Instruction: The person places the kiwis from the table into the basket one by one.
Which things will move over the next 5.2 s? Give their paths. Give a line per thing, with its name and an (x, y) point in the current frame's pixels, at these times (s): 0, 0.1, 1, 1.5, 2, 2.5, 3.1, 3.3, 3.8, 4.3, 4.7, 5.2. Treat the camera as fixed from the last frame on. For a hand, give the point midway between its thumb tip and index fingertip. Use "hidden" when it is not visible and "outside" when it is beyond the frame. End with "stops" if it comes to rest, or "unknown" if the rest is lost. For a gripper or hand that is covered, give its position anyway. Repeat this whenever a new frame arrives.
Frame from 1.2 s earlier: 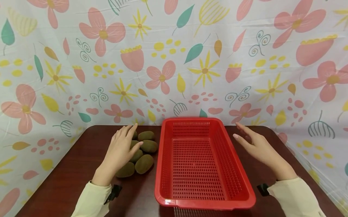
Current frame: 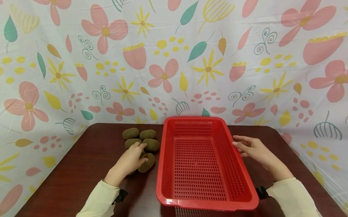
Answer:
brown kiwi: (147, 163) (147, 163) (148, 162) (148, 163) (149, 163) (149, 162) (146, 154) (145, 149) (151, 132) (167, 122) (179, 117) (197, 119)
left hand: (152, 152) (153, 153) (154, 159) (155, 160) (155, 162) (156, 160) (153, 151) (152, 146) (157, 130) (174, 119) (186, 114) (204, 118)

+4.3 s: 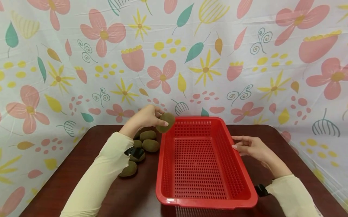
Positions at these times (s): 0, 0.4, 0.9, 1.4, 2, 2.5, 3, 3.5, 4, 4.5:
brown kiwi: (165, 122) (178, 118) (196, 119) (205, 135) (206, 143) stops
left hand: (172, 119) (185, 114) (203, 118) (212, 129) (211, 134) (211, 135) (210, 136) (202, 126) (188, 117) (168, 118)

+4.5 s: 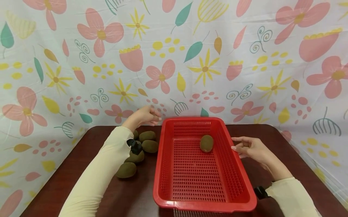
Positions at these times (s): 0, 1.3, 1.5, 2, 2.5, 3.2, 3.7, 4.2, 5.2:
brown kiwi: (150, 146) (150, 146) (153, 146) (154, 146) (154, 144) (151, 138) (149, 125) (157, 116) (186, 115)
left hand: (167, 118) (157, 144) (156, 145) (159, 147) (159, 144) (158, 137) (155, 123) (164, 112) (193, 112)

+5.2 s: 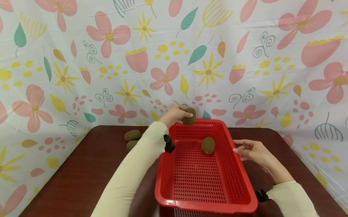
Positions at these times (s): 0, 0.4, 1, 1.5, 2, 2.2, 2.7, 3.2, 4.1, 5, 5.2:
brown kiwi: (189, 116) (192, 126) (192, 140) stops
left hand: (196, 113) (197, 122) (197, 134) (198, 137) (197, 137) (196, 136) (195, 134) (195, 126) (171, 115) (144, 148) (139, 154)

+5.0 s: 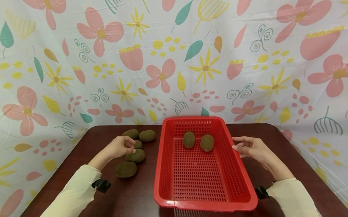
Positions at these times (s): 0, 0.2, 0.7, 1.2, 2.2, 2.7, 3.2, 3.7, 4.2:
brown kiwi: (126, 169) (126, 169) (126, 169) (126, 171) (127, 167) (134, 151) (145, 139) (161, 131) (178, 131)
left hand: (141, 148) (137, 154) (133, 162) (133, 165) (133, 167) (140, 150) (150, 137) (167, 129) (184, 130)

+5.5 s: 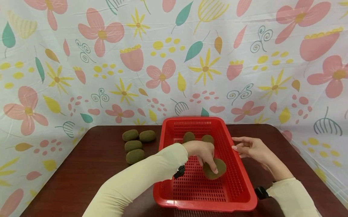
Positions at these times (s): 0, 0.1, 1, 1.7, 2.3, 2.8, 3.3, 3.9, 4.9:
brown kiwi: (214, 169) (215, 172) (216, 183) stops
left hand: (219, 165) (219, 168) (223, 181) (218, 173) (208, 152) (181, 136) (159, 135) (144, 149) (143, 157)

